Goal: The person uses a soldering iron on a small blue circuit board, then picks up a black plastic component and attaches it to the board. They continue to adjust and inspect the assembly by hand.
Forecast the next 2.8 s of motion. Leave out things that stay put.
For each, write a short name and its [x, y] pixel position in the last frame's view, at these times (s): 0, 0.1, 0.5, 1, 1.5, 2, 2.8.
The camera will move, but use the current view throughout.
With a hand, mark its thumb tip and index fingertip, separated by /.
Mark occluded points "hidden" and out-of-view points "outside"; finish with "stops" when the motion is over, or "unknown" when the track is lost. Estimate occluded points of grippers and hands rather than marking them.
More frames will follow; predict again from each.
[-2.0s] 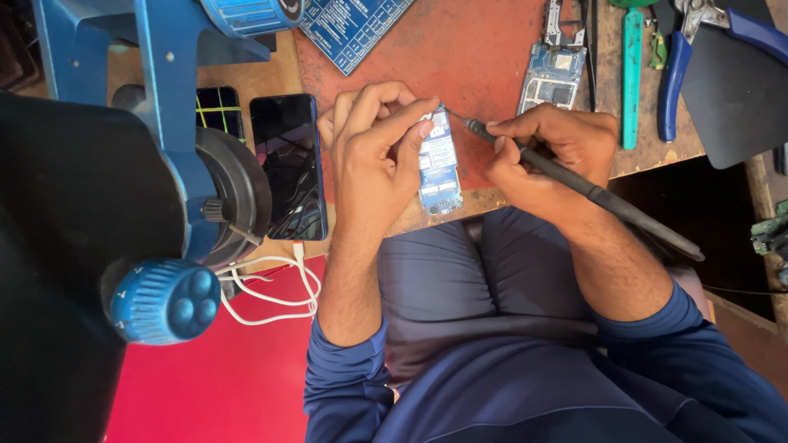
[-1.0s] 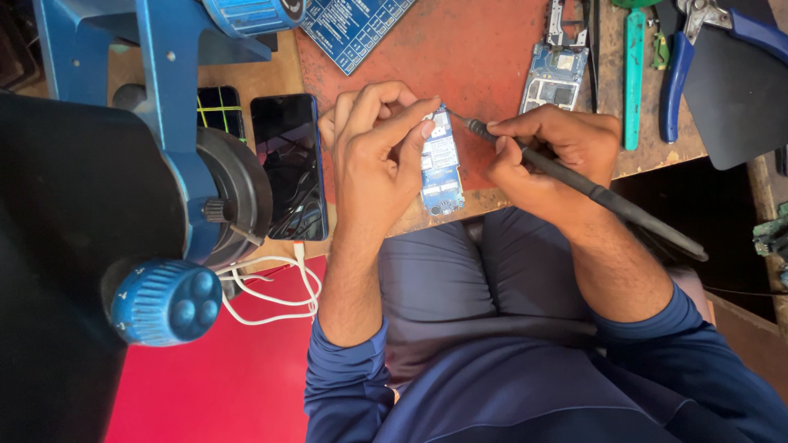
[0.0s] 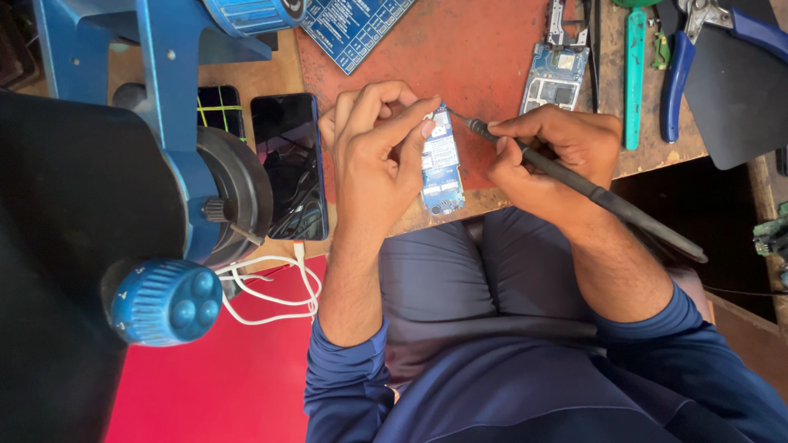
black soldering iron: [576, 182] [577, 182] [574, 183] [579, 177] [577, 178] [580, 171] [659, 174]
left hand: [435, 125]/[439, 103] [434, 125]/[437, 104] [433, 125]/[439, 104] [435, 123]/[438, 101] [432, 125]/[430, 91] [424, 120]/[418, 87] [423, 135]/[406, 107]
right hand: [503, 136]/[503, 129] [504, 135]/[501, 128] [501, 137]/[500, 129] [509, 132]/[506, 125] [503, 131]/[503, 124] [523, 118]/[520, 110] [622, 124]/[621, 111]

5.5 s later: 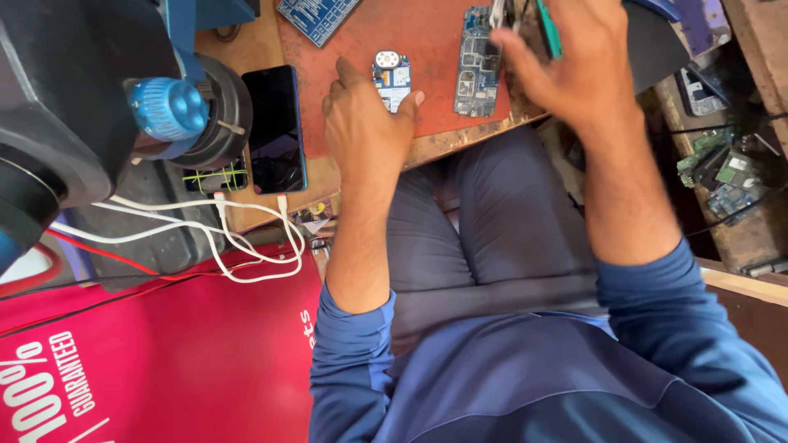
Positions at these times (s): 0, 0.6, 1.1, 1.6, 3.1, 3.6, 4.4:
small blue circuit board: [393, 86] [388, 102] [433, 281] [437, 288] [437, 284] [431, 278] [437, 274]
black plastic frame with silver strip: hidden [494, 140] [442, 274] [446, 287] [451, 285] [451, 286] [457, 268]
left hand: [420, 96]/[343, 63] [405, 106]/[388, 90] [410, 241]/[458, 207] [424, 253]/[462, 237] [428, 266]/[455, 236] [431, 258]/[448, 228] [439, 260]/[450, 222]

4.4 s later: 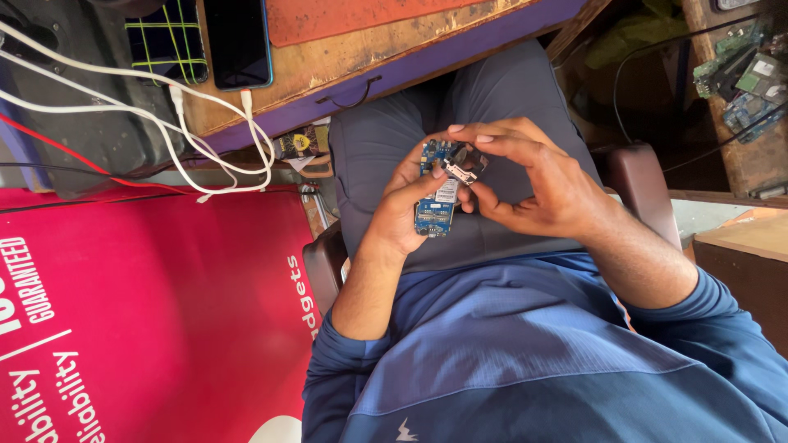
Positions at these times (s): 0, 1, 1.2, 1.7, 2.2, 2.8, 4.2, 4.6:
black plastic frame with silver strip: [464, 164] [472, 174] [470, 169] [466, 165] [468, 162] [506, 149] [479, 161] [482, 162]
left hand: [442, 171]/[456, 133] [454, 173]/[459, 136] [450, 171]/[455, 132] [446, 166]/[453, 128] [445, 160]/[452, 127] [447, 174]/[454, 117] [453, 175]/[425, 125] [414, 148]/[449, 125]
right hand: [472, 188]/[479, 140] [482, 192]/[474, 142] [472, 192]/[474, 138] [473, 192]/[486, 126] [479, 182]/[484, 122] [516, 149]/[501, 113] [486, 182]/[485, 132] [489, 182]/[483, 137]

